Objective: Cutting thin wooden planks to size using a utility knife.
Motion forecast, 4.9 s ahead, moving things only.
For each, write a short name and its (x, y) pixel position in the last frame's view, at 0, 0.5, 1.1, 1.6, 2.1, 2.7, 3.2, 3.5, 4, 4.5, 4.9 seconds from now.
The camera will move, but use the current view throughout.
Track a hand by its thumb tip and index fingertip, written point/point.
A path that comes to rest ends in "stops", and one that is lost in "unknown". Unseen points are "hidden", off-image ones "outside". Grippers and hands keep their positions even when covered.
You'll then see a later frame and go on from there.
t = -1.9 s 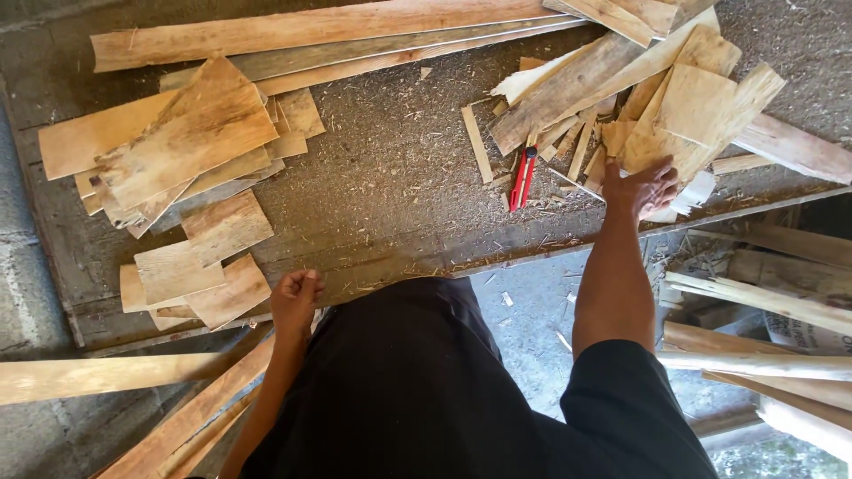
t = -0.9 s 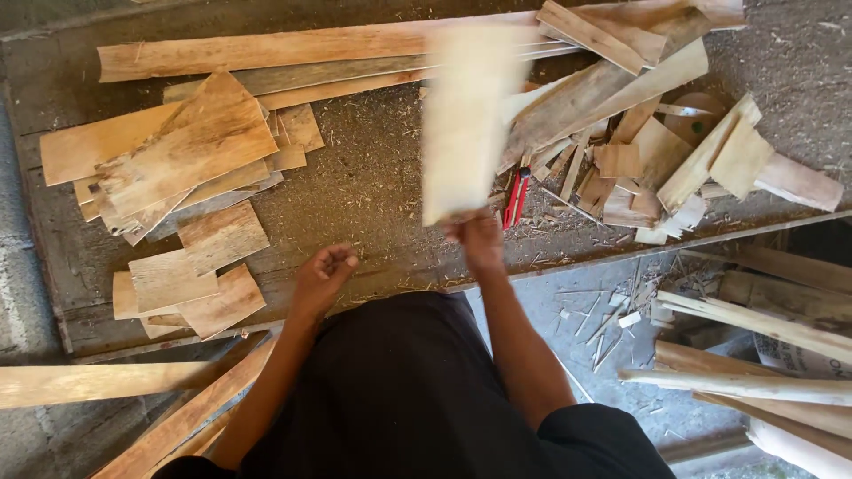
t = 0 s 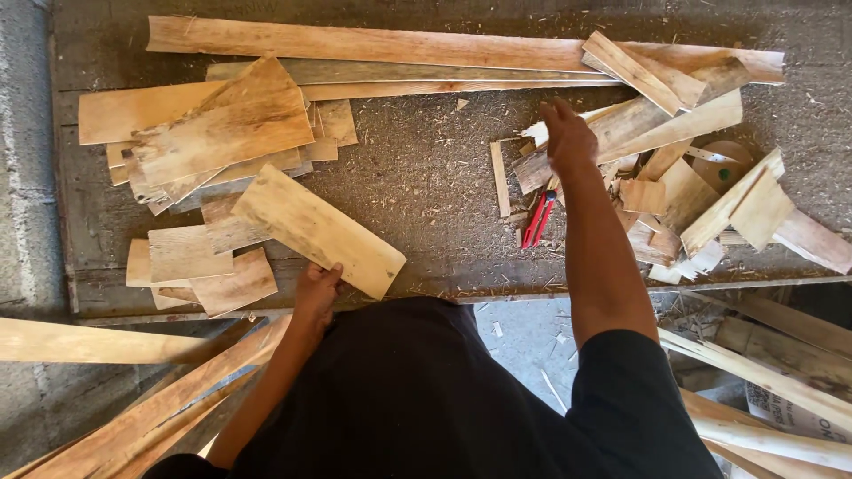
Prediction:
pale yellow rectangular veneer plank: (319, 230) (325, 225) (326, 213) (314, 202) (242, 218) (315, 199) (339, 236) (421, 187) (398, 173) stops
brown speckled rough-edged plank: (672, 129) (641, 133) (741, 169) (559, 174) (425, 178) (472, 161) stops
left hand: (340, 264)/(340, 257) (343, 261)/(343, 256) (342, 252)/(342, 243) (326, 237)/(330, 230) (255, 253)/(260, 242) (330, 235)/(324, 218) (346, 208)/(346, 209) (318, 222)/(321, 214) (322, 194)/(311, 179) stops
right hand: (558, 142)/(542, 105) (590, 128)/(583, 122) (824, 196)/(803, 167) (721, 166)/(677, 153) (534, 133)/(515, 127) (456, 181)/(447, 190) (414, 219)/(411, 212) (487, 178)/(493, 168) (463, 155)/(468, 145) (457, 168)/(472, 163) (467, 170)/(474, 162)

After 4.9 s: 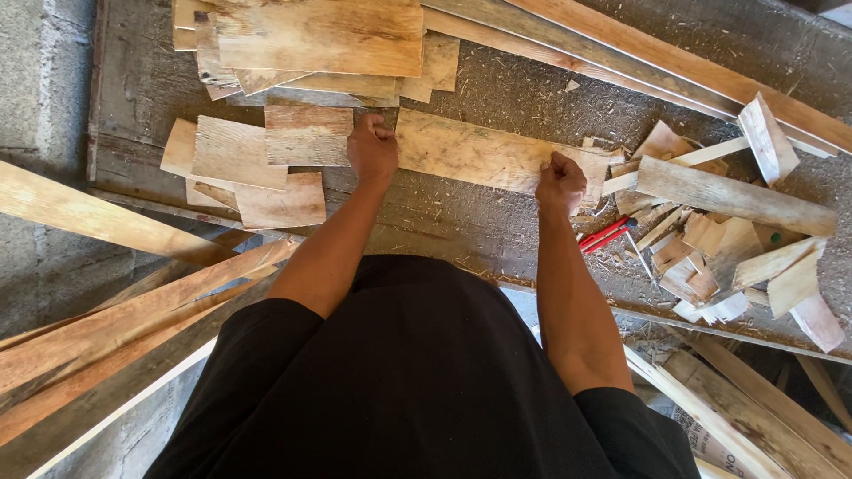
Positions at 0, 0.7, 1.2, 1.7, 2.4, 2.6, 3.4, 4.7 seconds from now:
red utility knife: (606, 236) (606, 236) (606, 236) (606, 236) (606, 236) (606, 236) (624, 241) (562, 163)
left hand: (389, 136)/(382, 119) (388, 138)/(379, 121) (389, 136)/(381, 122) (389, 138)/(382, 123) (390, 137)/(386, 124) (407, 144)/(393, 125) (498, 190)/(525, 163) (502, 180)/(523, 156)
right hand: (546, 163)/(555, 156) (548, 167)/(551, 170) (547, 167)/(551, 169) (546, 169)/(551, 171) (546, 172)/(552, 175) (547, 170)/(554, 173) (595, 207)/(606, 205) (544, 195)/(559, 156)

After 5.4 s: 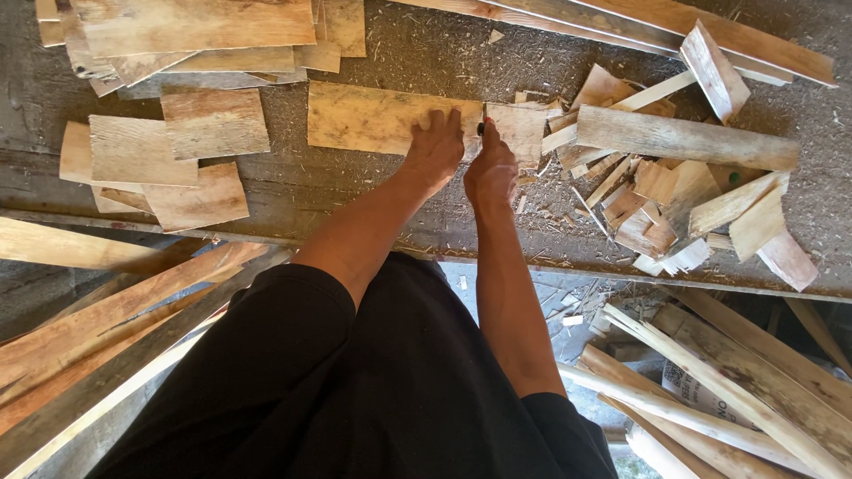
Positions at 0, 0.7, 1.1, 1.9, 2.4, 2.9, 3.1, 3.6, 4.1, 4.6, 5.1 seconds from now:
red utility knife: (483, 129) (475, 165) (474, 176) (481, 160) (479, 133) (479, 138) (476, 155) (473, 180) (484, 175) (481, 136) (478, 136)
left hand: (441, 157)/(451, 135) (444, 154)/(449, 136) (439, 156)/(449, 137) (441, 161)/(446, 150) (436, 165)/(443, 159) (443, 166)/(445, 156) (445, 165)/(444, 153) (443, 159)/(445, 153) (443, 162)/(443, 154) (441, 168)/(446, 160) (441, 169)/(446, 163)
right hand: (489, 153)/(488, 124) (480, 191)/(478, 161) (479, 204)/(478, 180) (484, 179)/(486, 154) (480, 158)/(489, 129) (485, 162)/(484, 132) (482, 176)/(477, 151) (477, 200)/(474, 179) (486, 197)/(490, 168) (483, 153)/(490, 129) (484, 157)/(481, 131)

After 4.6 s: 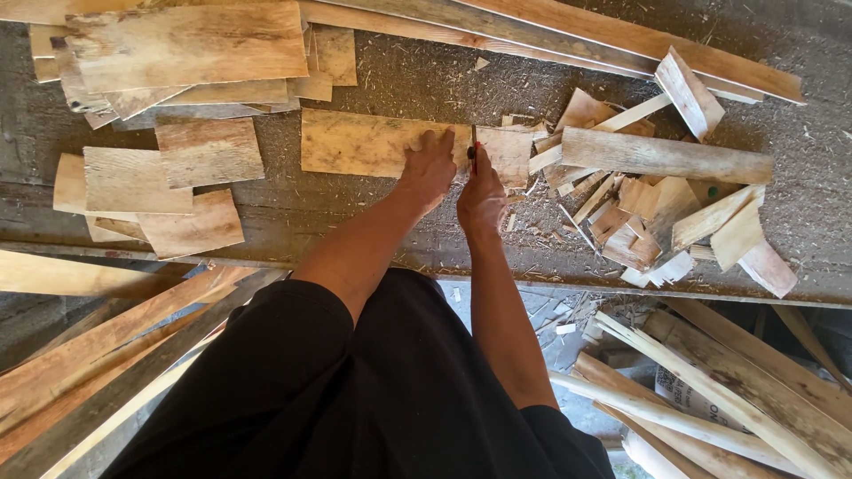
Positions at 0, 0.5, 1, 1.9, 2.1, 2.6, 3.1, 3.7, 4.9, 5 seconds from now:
red utility knife: (473, 154) (470, 155) (469, 191) (475, 154) (473, 156) (468, 154) (471, 185) (473, 228) (510, 246) (510, 246)
left hand: (434, 185)/(440, 178) (435, 186)/(440, 180) (437, 178)/(436, 168) (435, 185)/(439, 176) (434, 186)/(437, 175) (433, 186)/(437, 182) (437, 184)/(439, 175) (432, 183)/(437, 177) (440, 197)/(444, 181) (452, 190)/(451, 159)
right hand: (475, 170)/(481, 147) (476, 174)/(473, 150) (476, 212)/(472, 185) (479, 173)/(483, 148) (477, 170)/(480, 146) (475, 171)/(472, 148) (479, 205)/(473, 179) (481, 246)/(477, 219) (529, 169)/(532, 177) (531, 171)/(534, 178)

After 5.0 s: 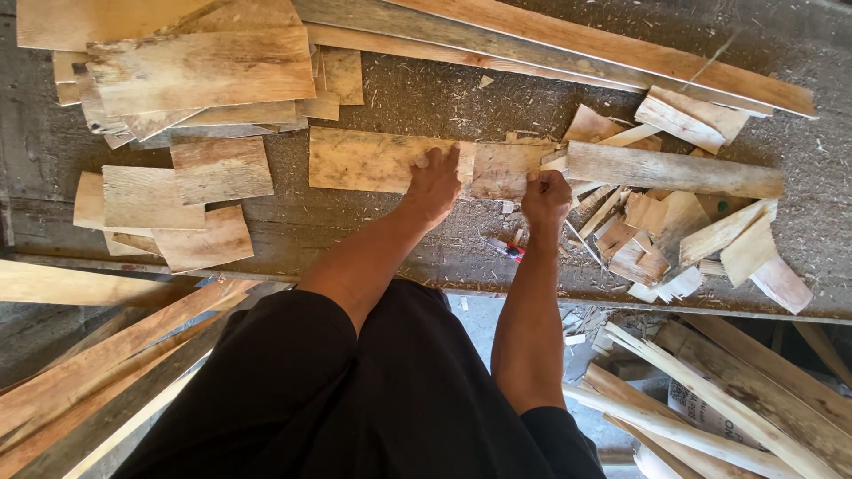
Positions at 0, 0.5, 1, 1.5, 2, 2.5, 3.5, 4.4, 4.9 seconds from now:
pale yellow rectangular veneer plank: (391, 162) (389, 160) (390, 157) (390, 154) (382, 153) (384, 153) (384, 153) (339, 186) (307, 222)
brown speckled rough-edged plank: (500, 159) (500, 159) (500, 159) (500, 159) (500, 159) (500, 159) (500, 159) (500, 159) (381, 174)
red utility knife: (510, 249) (510, 249) (521, 251) (527, 243) (482, 175) (470, 164) (462, 213) (467, 231) (479, 219)
small squarish veneer offcut: (509, 170) (526, 171) (593, 141) stops
left hand: (452, 194)/(451, 162) (442, 196)/(442, 186) (440, 180)/(441, 176) (439, 194)/(454, 168) (430, 190)/(449, 167) (427, 186)/(445, 167) (433, 181)/(444, 165) (393, 233)/(408, 199) (334, 193)/(325, 175)
right hand: (531, 173)/(534, 181) (554, 177)/(553, 184) (513, 263)/(526, 249) (527, 258)/(539, 239) (484, 197)/(489, 165) (476, 185)/(476, 156) (470, 239)/(464, 209) (472, 247)/(472, 218) (480, 234)/(490, 205)

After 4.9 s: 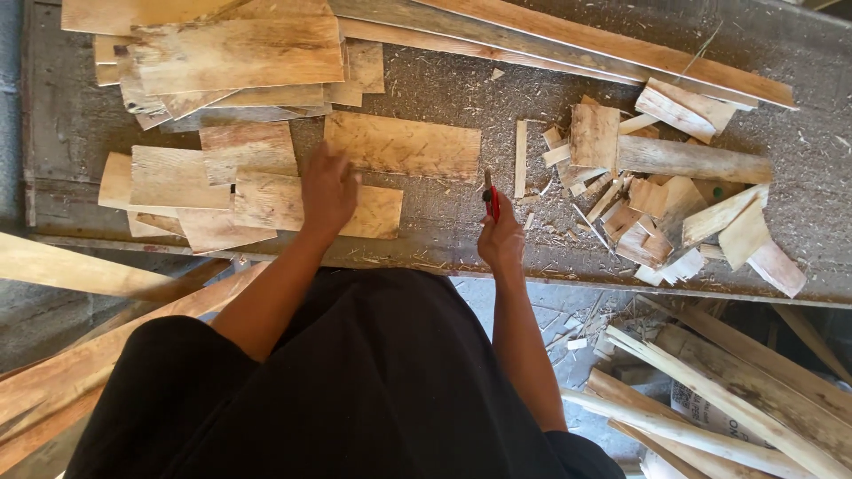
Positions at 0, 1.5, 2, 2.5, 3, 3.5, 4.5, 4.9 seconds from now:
brown speckled rough-edged plank: (403, 146) (455, 132) (474, 147) (472, 140) stops
red utility knife: (491, 200) (497, 194) (508, 189) (516, 131) (515, 106) (506, 127) (489, 209) (484, 253)
left hand: (354, 173)/(347, 155) (434, 211)/(427, 196) (457, 225)/(451, 217) (450, 206)/(476, 182) stops
right hand: (491, 217)/(501, 189) (489, 204)/(496, 189) (505, 207)/(520, 176) (515, 150)/(525, 118) (519, 134)/(525, 95) (513, 157)/(520, 113) (494, 231)/(496, 199) (489, 272)/(487, 247)

